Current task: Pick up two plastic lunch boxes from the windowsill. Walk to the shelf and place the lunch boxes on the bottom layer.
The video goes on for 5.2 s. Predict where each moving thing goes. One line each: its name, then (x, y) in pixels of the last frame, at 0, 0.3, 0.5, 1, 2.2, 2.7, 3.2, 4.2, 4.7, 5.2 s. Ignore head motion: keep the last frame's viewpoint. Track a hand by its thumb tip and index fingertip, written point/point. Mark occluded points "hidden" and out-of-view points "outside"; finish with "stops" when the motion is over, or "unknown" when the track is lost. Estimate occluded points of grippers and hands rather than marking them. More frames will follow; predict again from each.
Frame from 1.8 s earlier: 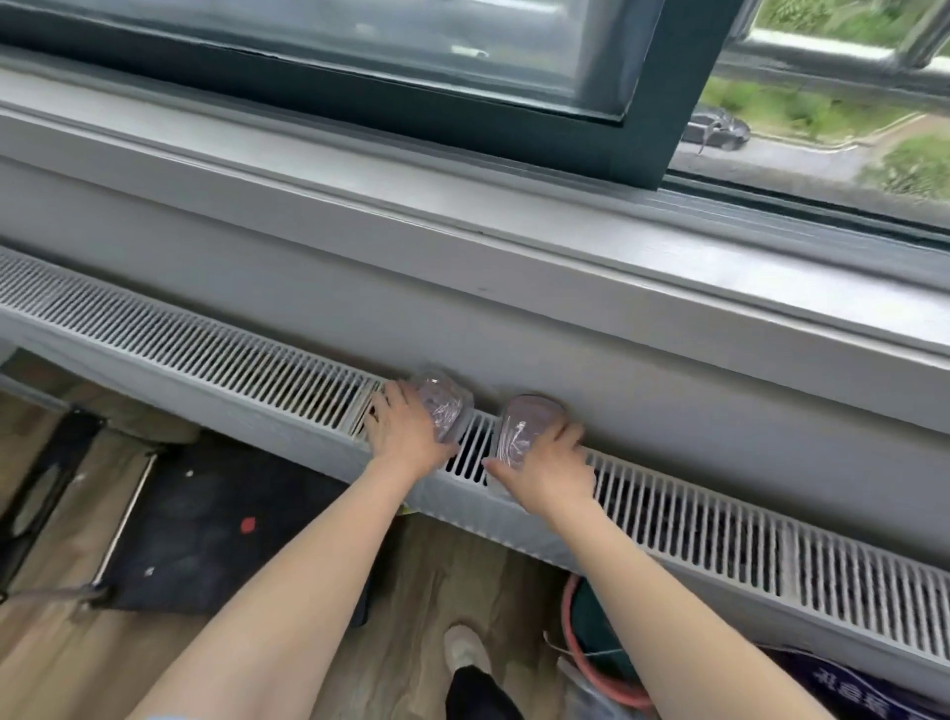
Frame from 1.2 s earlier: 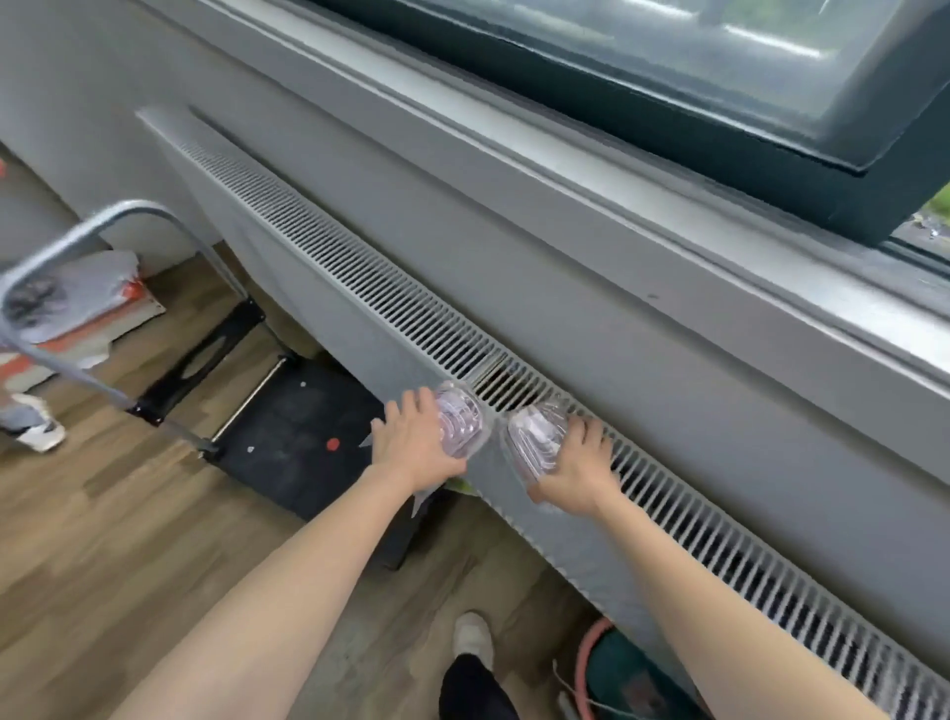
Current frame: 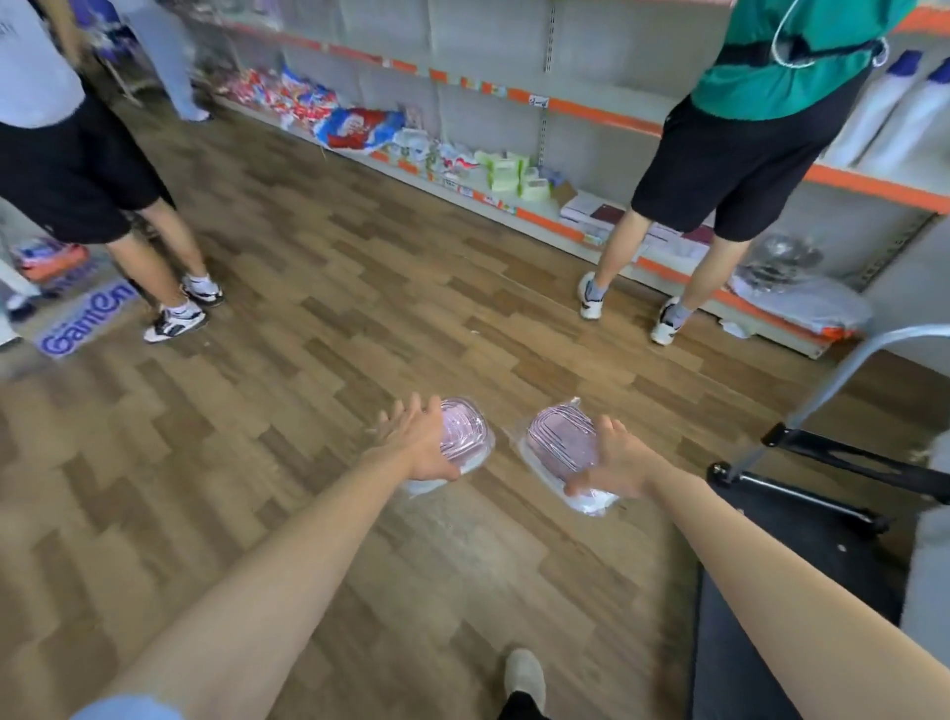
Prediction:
pink-lidded lunch box: (451, 442) (412, 357) (382, 318) (369, 202) (336, 70) (306, 42) (301, 39) (287, 16) (307, 26) (323, 37)
pink-lidded lunch box: (567, 453) (510, 352) (470, 306) (442, 187) (395, 67) (371, 44) (351, 35) (321, 31) (328, 31) (334, 42)
left hand: (462, 472)/(434, 403) (429, 382)/(390, 336) (396, 337)/(362, 306) (378, 213)/(353, 193) (343, 71)/(322, 62) (314, 47)/(298, 42) (307, 43)/(293, 38) (288, 23)/(284, 15) (301, 30)/(310, 24) (317, 42)/(324, 33)
right hand: (564, 489)/(592, 442) (506, 374)/(527, 330) (468, 324)/(481, 281) (433, 192)/(450, 162) (387, 63)/(398, 59) (368, 43)/(375, 36) (350, 35)/(354, 29) (317, 30)/(327, 29) (322, 27)/(335, 27) (325, 41)/(341, 38)

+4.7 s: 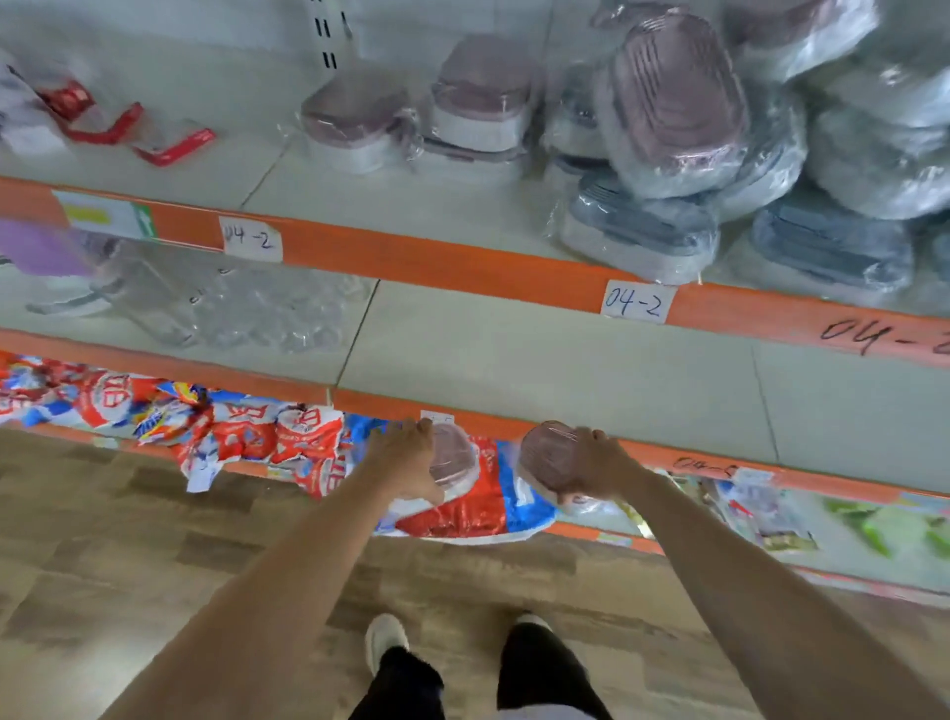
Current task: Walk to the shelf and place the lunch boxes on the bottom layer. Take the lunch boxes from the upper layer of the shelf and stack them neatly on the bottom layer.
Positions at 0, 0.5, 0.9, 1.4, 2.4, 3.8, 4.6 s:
pink-lidded lunch box: (445, 459) (425, 397) (433, 349) (433, 316) (423, 314) stops
pink-lidded lunch box: (552, 459) (473, 407) (479, 359) (480, 328) (492, 323) stops
pink-lidded lunch box: (675, 101) (675, 101) (675, 101) (675, 101) (675, 101) (658, 95) (610, 100)
left hand: (441, 495)/(421, 417) (423, 427)/(411, 373) (423, 365)/(429, 328) (423, 344)/(424, 309) (420, 396)/(425, 388) (525, 68)/(474, 55) (512, 178)/(485, 44)
right hand: (548, 470)/(566, 427) (477, 437)/(507, 393) (504, 372)/(498, 347) (490, 349)/(504, 318) (485, 417)/(483, 391) (610, 121)/(724, 57) (578, 170)/(678, 3)

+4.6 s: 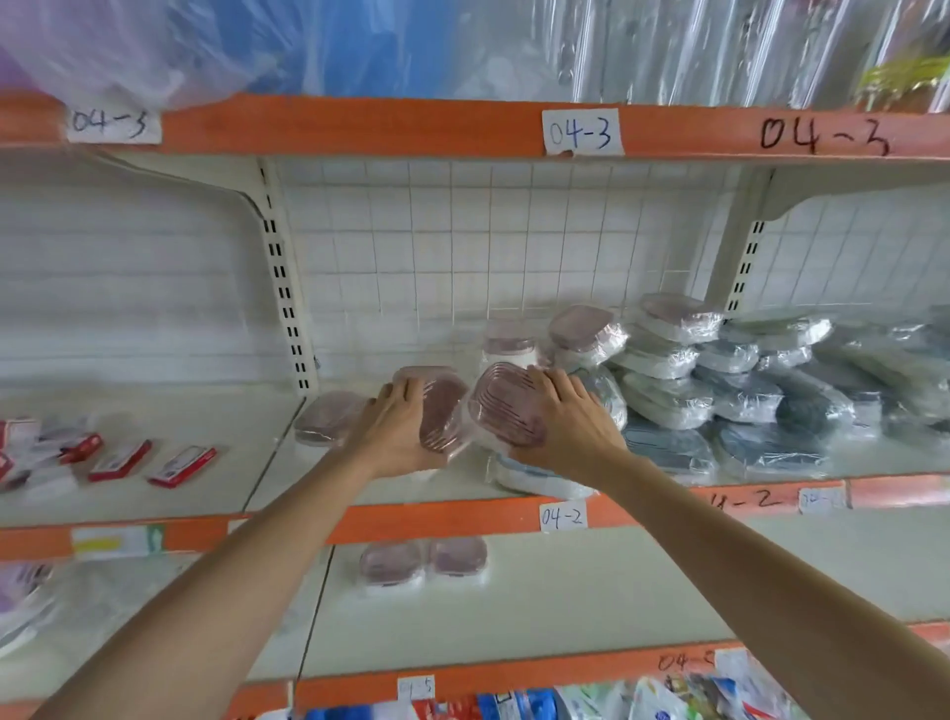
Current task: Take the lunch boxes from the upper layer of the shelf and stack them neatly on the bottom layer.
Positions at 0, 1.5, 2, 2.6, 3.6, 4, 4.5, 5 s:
pink-lidded lunch box: (432, 411) (390, 642) (390, 616) stops
pink-lidded lunch box: (508, 407) (459, 621) (455, 608) stops
pink-lidded lunch box: (417, 434) (417, 434) (417, 434) (417, 434) (417, 434) (397, 420) (408, 425) (395, 415)
left hand: (459, 453)/(427, 382) (388, 662)/(390, 607) (379, 630)/(389, 591) (389, 684)/(387, 680) (376, 534)/(374, 539) (316, 419)/(311, 424) (367, 422)/(311, 387) (340, 436)/(296, 385)
right hand: (501, 446)/(527, 360) (459, 654)/(466, 581) (457, 629)/(455, 591) (459, 682)/(450, 650) (448, 536)/(436, 510) (394, 426)/(388, 397) (399, 452)/(414, 395) (391, 442)/(400, 382)

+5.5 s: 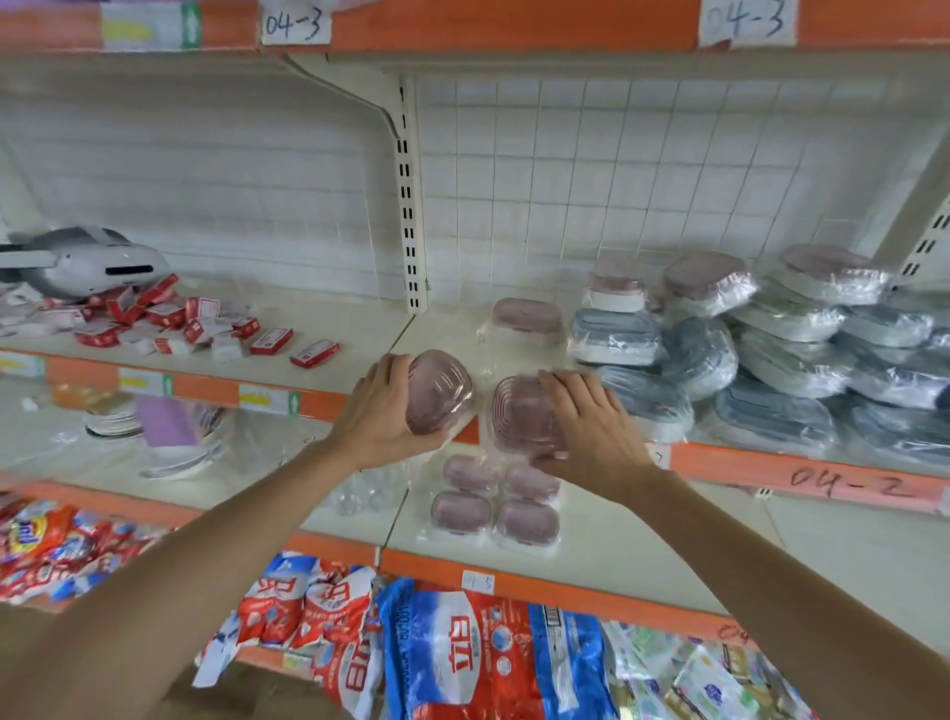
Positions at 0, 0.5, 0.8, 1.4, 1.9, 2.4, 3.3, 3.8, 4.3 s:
pink-lidded lunch box: (435, 395) (456, 546) (475, 589) (476, 530) (480, 465) stops
pink-lidded lunch box: (525, 416) (557, 567) (572, 602) (547, 540) (526, 475) (530, 473) stops
left hand: (453, 433)/(415, 369) (454, 591)/(460, 498) (460, 625)/(472, 545) (475, 554)/(477, 504) (476, 473)/(483, 448) (461, 481)/(479, 451) (507, 548)/(505, 543) (569, 523)/(562, 519) (589, 410)/(587, 411)
right hand: (530, 467)/(543, 377) (564, 603)/(557, 508) (571, 637)/(576, 549) (542, 568)/(561, 525) (523, 490)/(539, 451) (529, 487)/(536, 457) (551, 585)/(552, 559) (609, 564)/(609, 538) (646, 461)/(651, 438)

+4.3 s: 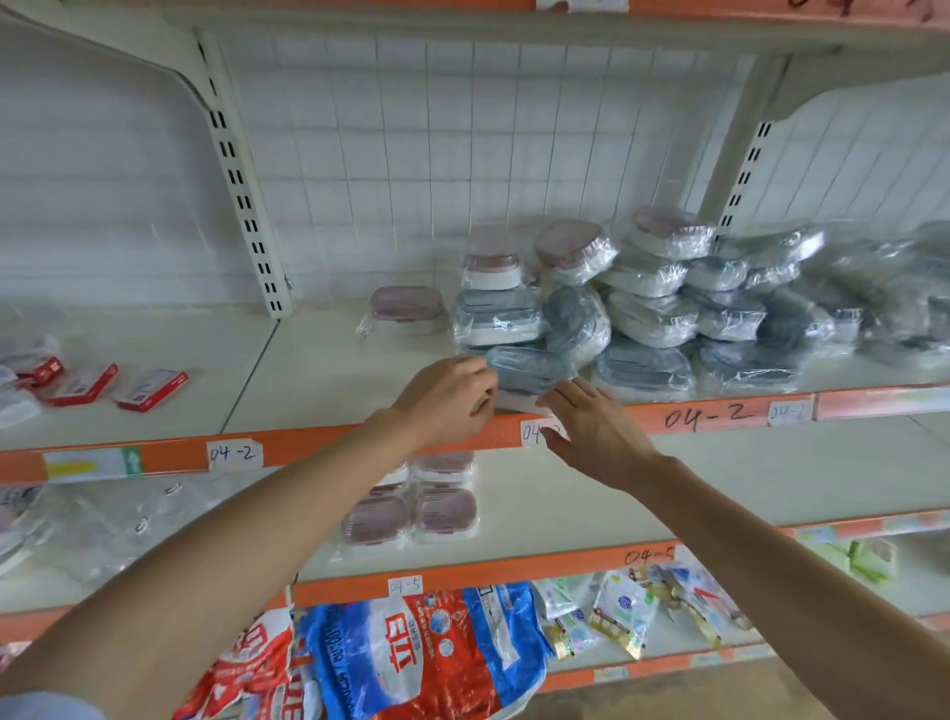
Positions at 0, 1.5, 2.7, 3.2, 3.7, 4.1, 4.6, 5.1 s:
blue-lidded lunch box: (497, 316) (474, 325) (395, 493) (387, 586) (373, 533) (382, 507) (376, 503) (373, 505)
blue-lidded lunch box: (525, 376) (516, 375) (489, 512) (468, 583) (441, 523) (445, 495) stops
left hand: (486, 399)/(484, 400) (488, 339)/(460, 287) (407, 553)/(363, 466) (383, 621)/(360, 556) (368, 562)/(357, 509) (380, 523)/(381, 478) (372, 529)/(379, 489) (386, 553)/(386, 546)
right hand: (546, 437)/(548, 414) (494, 394)/(530, 340) (504, 583)/(504, 488) (468, 614)/(471, 530) (441, 552)/(452, 492) (442, 504)/(441, 477) (440, 517)/(434, 482) (448, 541)/(438, 518)

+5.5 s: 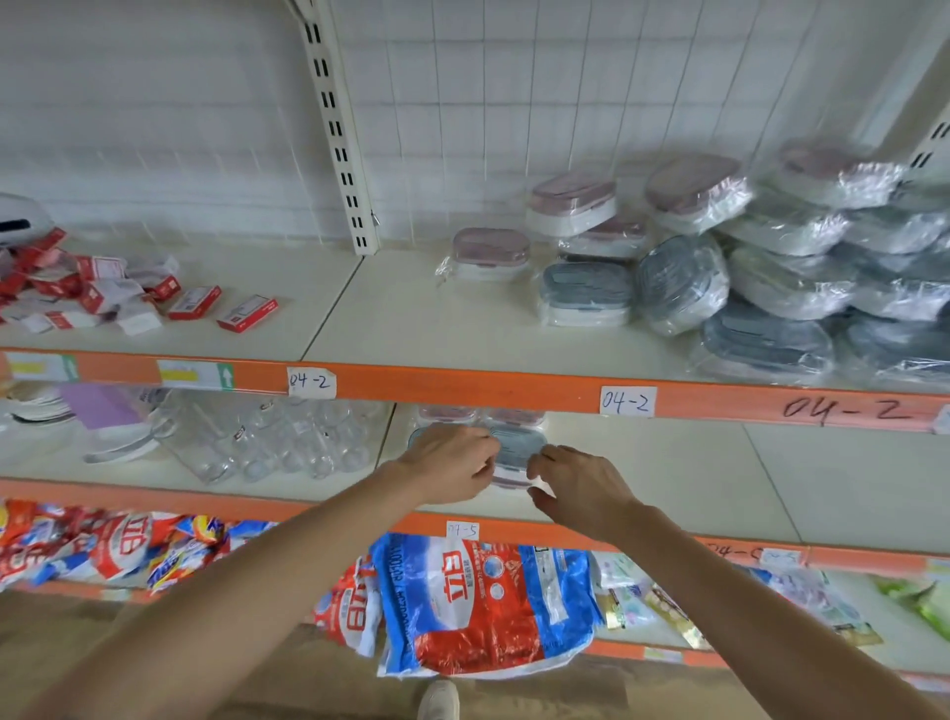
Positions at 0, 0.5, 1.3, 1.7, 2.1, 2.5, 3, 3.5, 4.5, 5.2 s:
pink-lidded lunch box: (490, 254) (490, 254) (489, 266) (486, 280) (480, 298) (471, 296) (458, 384) (468, 412) (449, 472) (457, 396)
blue-lidded lunch box: (585, 292) (585, 292) (564, 297) (559, 304) (552, 322) (551, 316) (559, 417) (541, 492) (529, 483) (511, 399)
left hand: (490, 455)/(487, 458) (498, 318)/(493, 324) (493, 282)/(483, 254) (489, 291)/(480, 260) (493, 313)/(463, 273) (482, 326)/(454, 261) (469, 439)/(433, 358) (488, 461)/(430, 392) (450, 496)/(445, 445) (457, 414)/(464, 378)
right hand: (526, 479)/(523, 460) (562, 340)/(553, 328) (546, 305)/(562, 281) (527, 325)/(552, 273) (537, 346)/(546, 277) (537, 349)/(559, 260) (568, 469)/(566, 374) (564, 568)/(549, 462) (526, 513)/(533, 455) (507, 417)/(514, 382)

